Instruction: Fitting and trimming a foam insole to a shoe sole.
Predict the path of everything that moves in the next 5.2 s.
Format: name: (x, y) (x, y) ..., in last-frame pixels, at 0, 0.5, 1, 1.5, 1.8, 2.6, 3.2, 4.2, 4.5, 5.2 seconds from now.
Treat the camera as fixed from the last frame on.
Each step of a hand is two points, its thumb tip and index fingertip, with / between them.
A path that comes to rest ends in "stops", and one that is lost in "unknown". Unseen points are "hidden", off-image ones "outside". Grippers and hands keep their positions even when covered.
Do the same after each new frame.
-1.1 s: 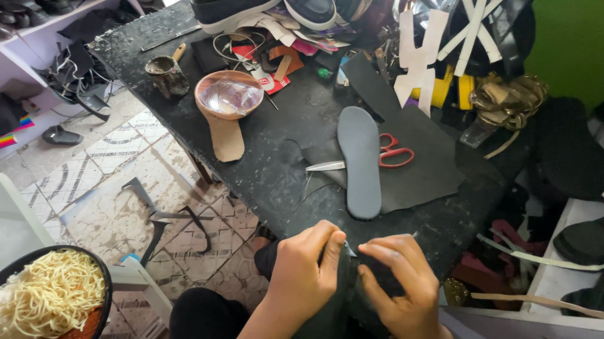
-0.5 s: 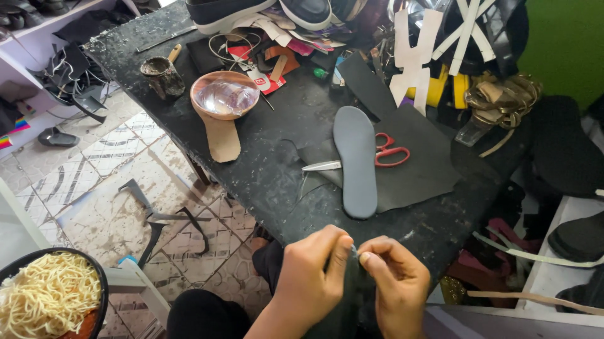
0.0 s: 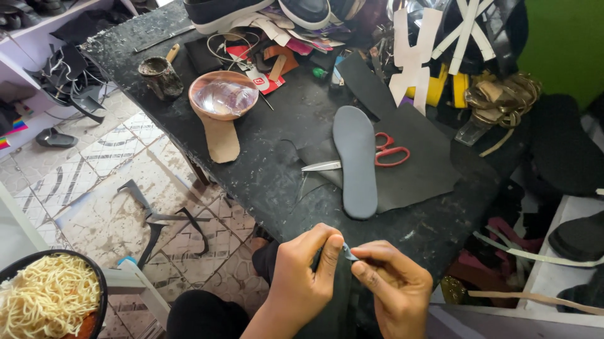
black leather-wrapped insole: (345, 301) (349, 303) (318, 300) (327, 289) (325, 287) (327, 292) (322, 290) (307, 295) (313, 304) (300, 289)
left hand: (341, 237)/(336, 243) (342, 241)/(336, 246) (319, 218)/(317, 228) (310, 219)/(323, 230) (334, 244)/(325, 222) (334, 253)/(328, 232) (309, 273)/(313, 222) (278, 289)/(269, 223) (312, 258)/(311, 258) (283, 233)/(290, 232)
right hand: (356, 267)/(356, 253) (351, 268)/(360, 262) (328, 290)/(326, 266) (342, 257)/(340, 241) (348, 251)/(349, 234) (348, 250)/(351, 239) (353, 242)/(350, 242) (334, 253)/(335, 247) (332, 254)/(332, 250) (251, 270)/(266, 259)

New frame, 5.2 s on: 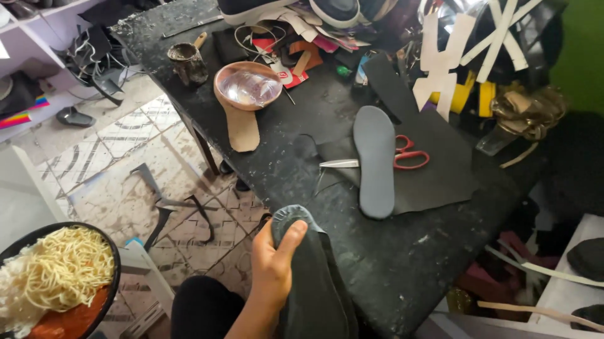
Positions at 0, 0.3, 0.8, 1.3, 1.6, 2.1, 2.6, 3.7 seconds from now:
black leather-wrapped insole: (310, 281) (305, 281) (321, 292) (383, 272) (334, 280) (297, 292) (287, 319) (262, 335)
left hand: (298, 225)/(303, 225) (296, 230)/(302, 229) (308, 222)/(322, 230) (226, 206)/(230, 204) (264, 244)/(288, 231) (293, 253)/(296, 247) (285, 279)/(288, 279) (239, 286)/(254, 283)
right hand: (257, 262)/(272, 252) (270, 314)/(273, 302) (336, 249)/(333, 230) (402, 235)/(400, 221) (355, 245)/(355, 230) (316, 260)/(311, 243) (301, 278)/(301, 275) (270, 270)/(265, 261)

